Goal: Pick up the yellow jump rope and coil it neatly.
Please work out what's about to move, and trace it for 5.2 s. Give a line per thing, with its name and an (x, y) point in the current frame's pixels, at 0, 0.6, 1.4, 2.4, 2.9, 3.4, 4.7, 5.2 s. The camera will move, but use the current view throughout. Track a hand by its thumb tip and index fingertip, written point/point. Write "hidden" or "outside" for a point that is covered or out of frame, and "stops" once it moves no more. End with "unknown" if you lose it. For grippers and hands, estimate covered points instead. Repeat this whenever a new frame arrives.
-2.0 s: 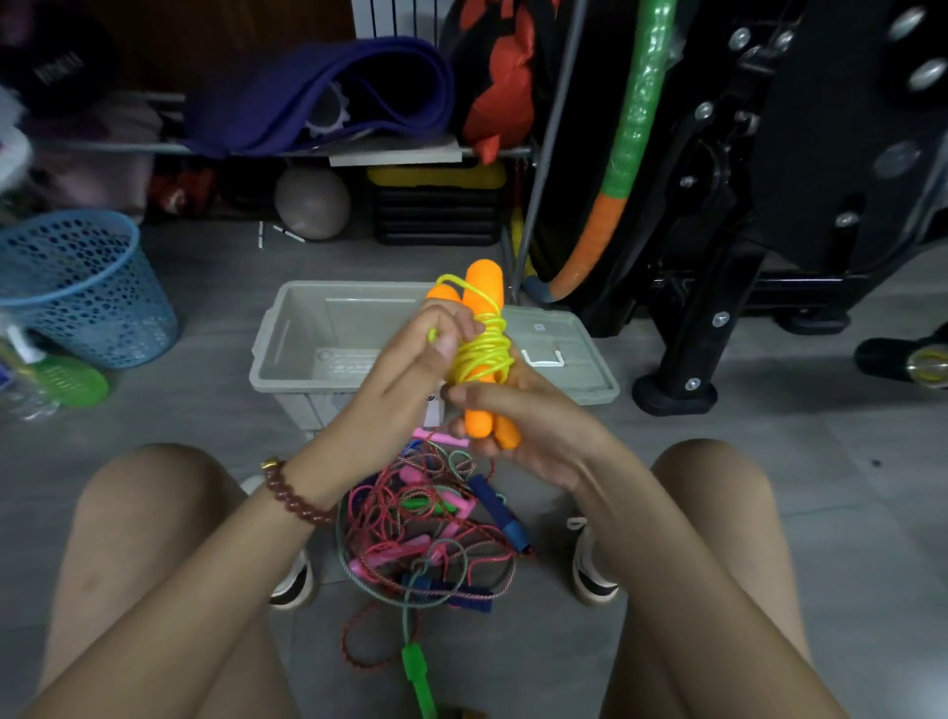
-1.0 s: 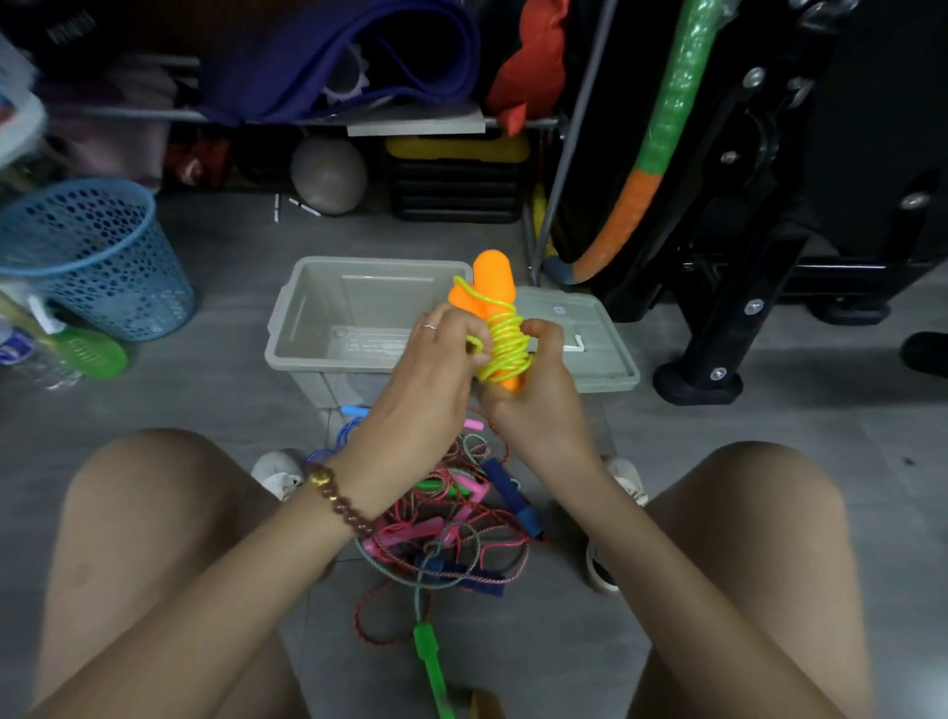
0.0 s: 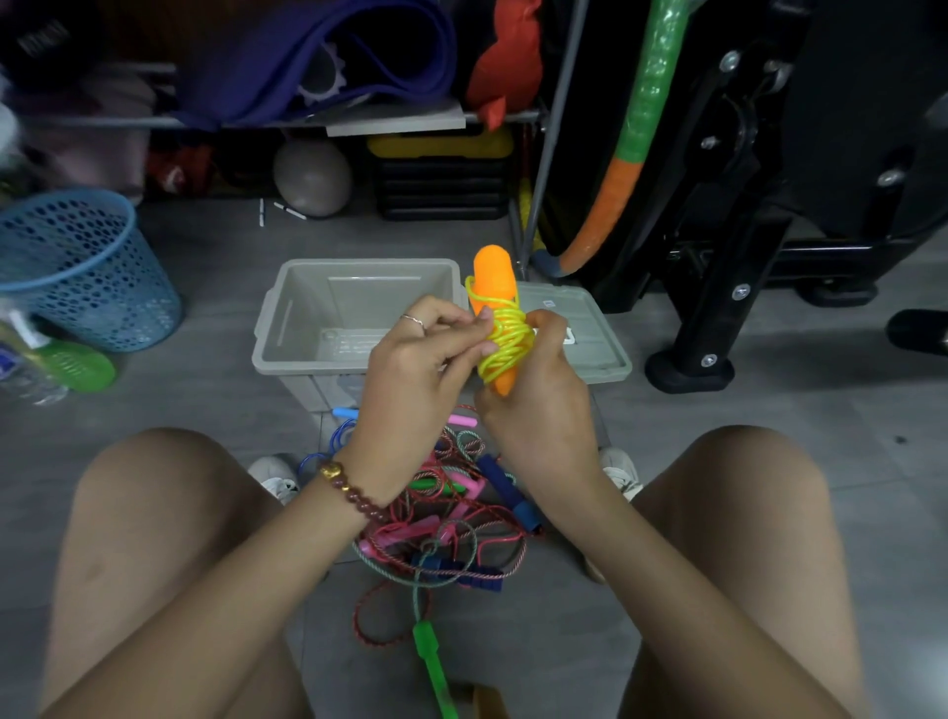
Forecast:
yellow jump rope with orange handles: (502, 326) (493, 339) (514, 297) (521, 295) (533, 308) (530, 304) (528, 362) (517, 356)
left hand: (491, 337)/(494, 308) (478, 345)/(471, 368) (502, 313)/(498, 299) (496, 311)/(496, 297) (508, 310)/(524, 305) (505, 305)/(512, 302) (507, 362)/(513, 359) (489, 384)/(495, 385)
right hand: (485, 375)/(520, 316) (493, 396)/(520, 324) (513, 354)/(544, 278) (522, 359)/(551, 281) (523, 348)/(551, 292) (508, 348)/(541, 284) (519, 398)/(523, 325) (512, 390)/(509, 344)

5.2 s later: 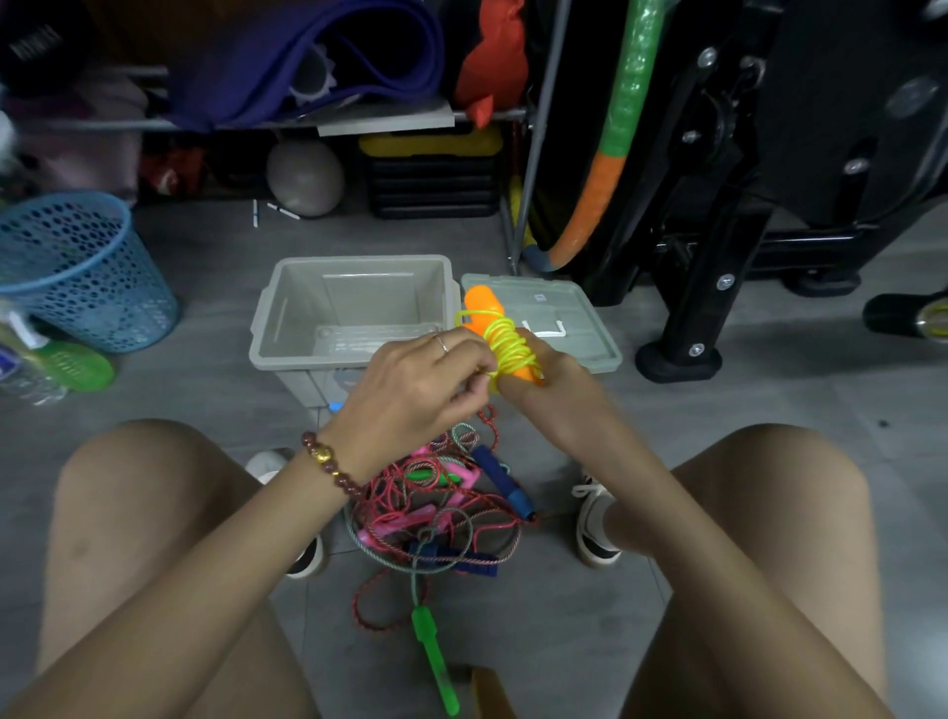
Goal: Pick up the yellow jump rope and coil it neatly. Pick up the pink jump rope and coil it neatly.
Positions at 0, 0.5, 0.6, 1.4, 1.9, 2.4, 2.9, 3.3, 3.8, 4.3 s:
yellow jump rope with orange handles: (504, 341) (479, 402) (481, 405) (574, 413) (574, 413) (575, 424) stops
pink jump rope: (415, 495) (415, 495) (415, 495) (415, 495) (415, 495) (415, 495) (396, 492) (425, 485) (460, 431) (452, 309)
left hand: (476, 365)/(481, 366) (468, 353)/(477, 341) (468, 348)/(475, 334) (481, 400)/(495, 388) (485, 379)/(502, 384) (436, 418)/(454, 420) (367, 430)/(388, 425) (367, 447)/(387, 445) (466, 444)/(459, 422) (412, 282)/(408, 294)
right hand: (498, 372)/(495, 329) (472, 428)/(473, 416) (473, 429)/(476, 413) (563, 427)/(579, 430) (572, 435)/(589, 420) (489, 480)/(485, 456) (408, 476)/(430, 465) (441, 496)/(445, 458) (465, 451)/(467, 426) (495, 400)/(533, 297)

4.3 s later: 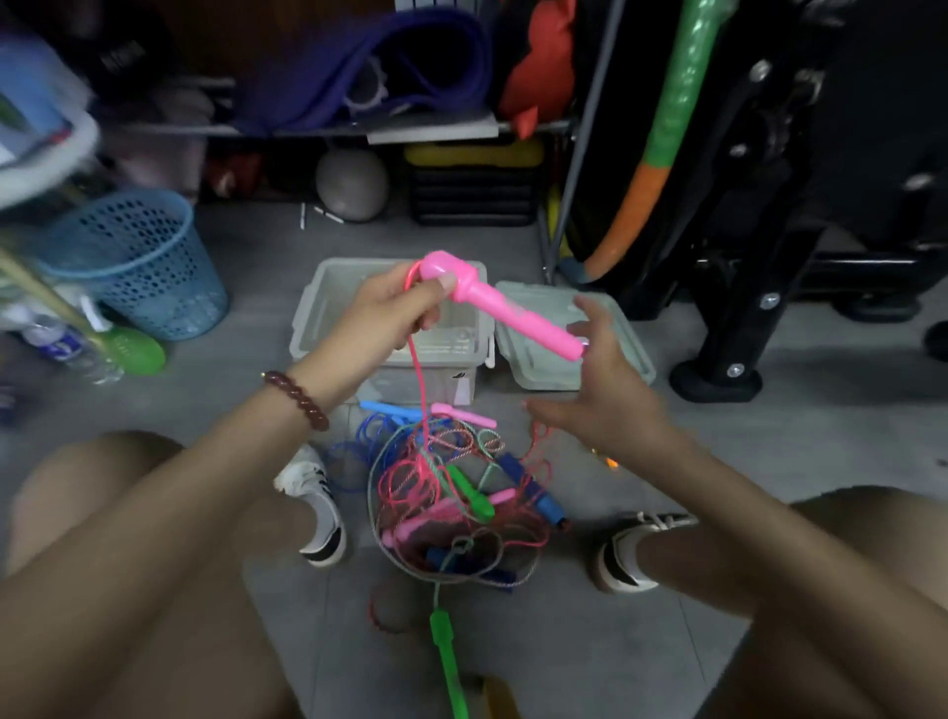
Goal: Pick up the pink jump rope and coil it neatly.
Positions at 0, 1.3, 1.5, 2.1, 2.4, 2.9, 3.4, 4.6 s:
pink jump rope: (489, 304) (590, 256) (543, 281) (594, 297) (629, 288) (509, 333) (609, 313) (516, 318)
left hand: (451, 276)/(446, 288) (469, 248)/(490, 242) (513, 261)/(529, 252) (525, 390)/(528, 389) (474, 390)/(473, 412) (474, 321)/(477, 315) (475, 395)/(486, 393) (489, 327)/(498, 326)
right hand: (525, 398)/(569, 298) (568, 272)/(575, 277) (524, 290)/(526, 248) (573, 239)/(529, 263) (596, 238)/(612, 272) (478, 350)/(497, 345) (589, 257)/(577, 274) (483, 343)/(503, 353)

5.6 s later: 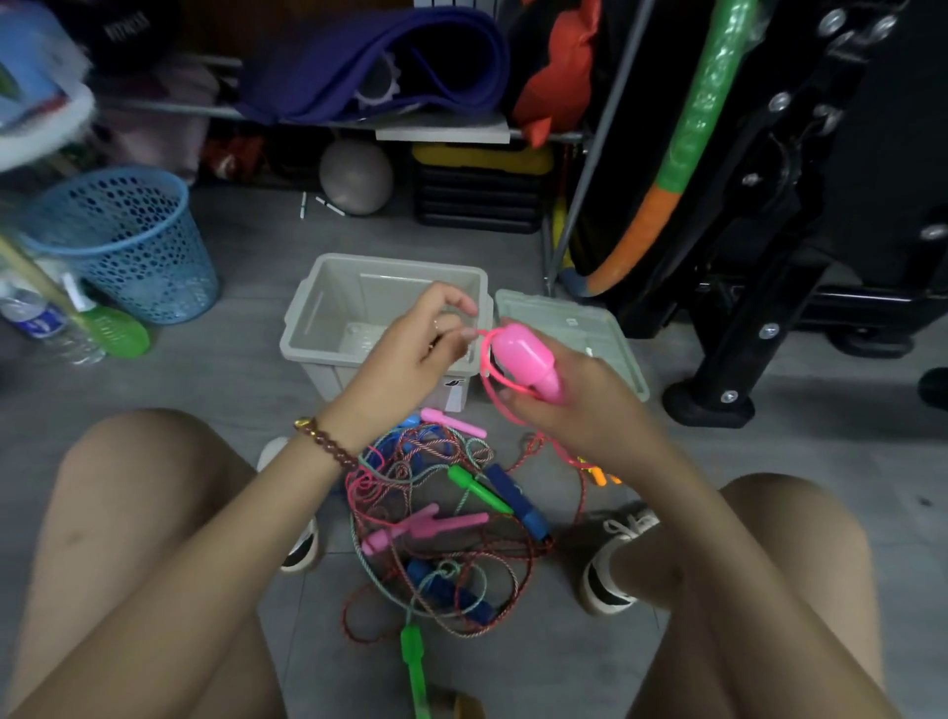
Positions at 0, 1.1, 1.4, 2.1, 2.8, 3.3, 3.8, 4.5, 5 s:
pink jump rope: (521, 363) (602, 340) (533, 370) (676, 346) (533, 361) (691, 337) (521, 389) (634, 355) (554, 407)
left hand: (472, 325)/(475, 312) (449, 344)/(440, 354) (506, 360)/(501, 362) (452, 429)/(449, 442) (489, 344)/(482, 329) (432, 440)/(453, 431) (486, 377)/(492, 381) (440, 440)/(445, 452) (448, 360)/(469, 363)
right hand: (505, 390)/(500, 325) (602, 359)/(617, 356) (503, 394)/(522, 403) (654, 296)/(666, 328) (487, 380)/(503, 396) (675, 283)/(673, 303) (488, 408)/(513, 428) (594, 326)/(595, 328) (558, 419)/(570, 434)

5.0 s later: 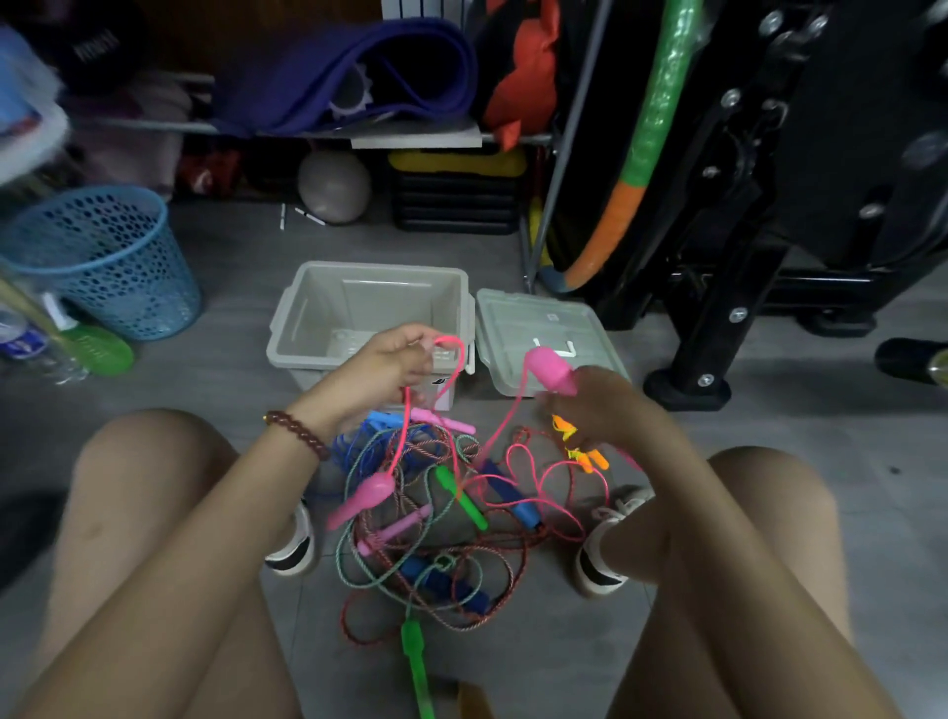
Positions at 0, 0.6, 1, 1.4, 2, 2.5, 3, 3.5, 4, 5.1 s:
pink jump rope: (533, 388) (476, 374) (524, 395) (501, 383) (504, 383) (490, 391) (481, 382) (459, 376) (508, 323) (452, 440)
left hand: (431, 350)/(451, 352) (421, 300)/(436, 279) (502, 420)/(504, 382) (452, 347)/(440, 292) (460, 344)/(460, 297) (485, 339)/(484, 279) (476, 327)/(468, 302) (452, 317)/(449, 298) (493, 381)/(495, 406) (477, 406)/(459, 395)
right hand: (538, 400)/(551, 414) (462, 391)/(460, 390) (507, 327)/(502, 324) (483, 353)/(506, 318) (481, 371)/(475, 300) (469, 382)/(458, 331) (487, 408)/(452, 327) (468, 410)/(456, 308) (507, 346)/(537, 261) (482, 458)/(465, 421)

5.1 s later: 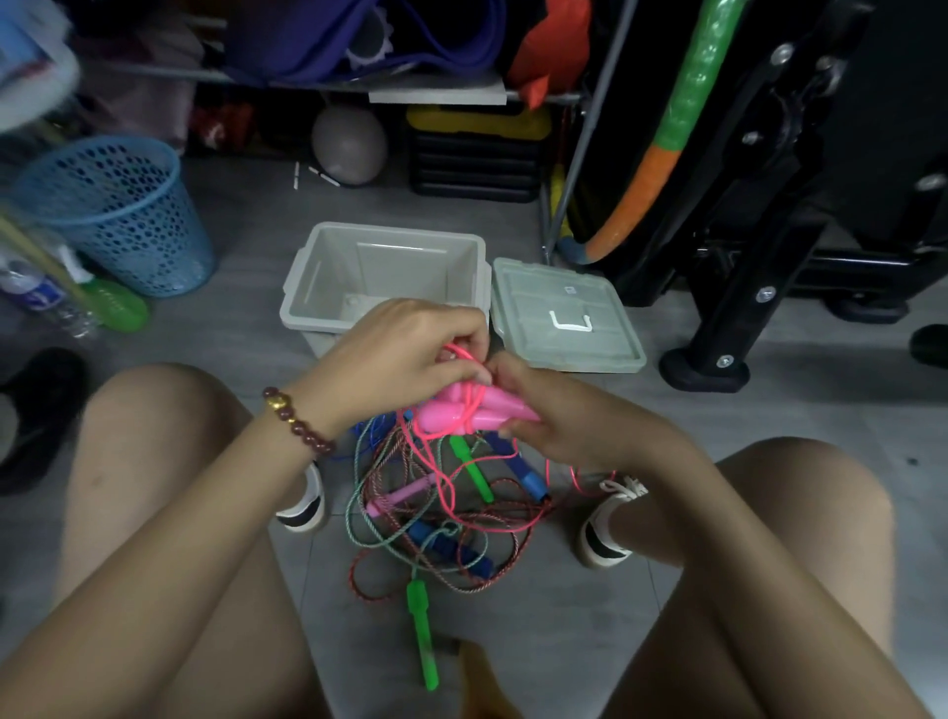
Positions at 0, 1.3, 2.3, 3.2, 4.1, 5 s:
pink jump rope: (468, 408) (544, 336) (536, 293) (472, 396) (509, 304) (492, 321)
left hand: (496, 373)/(477, 361) (490, 371)/(464, 355) (527, 344)/(529, 367) (482, 343)/(469, 345) (434, 248)/(449, 278) (429, 255)/(447, 249)
right hand: (498, 428)/(482, 388) (568, 374)/(560, 322) (532, 314)/(541, 283) (498, 405)/(469, 376) (517, 317)/(483, 316) (499, 387)/(506, 307)

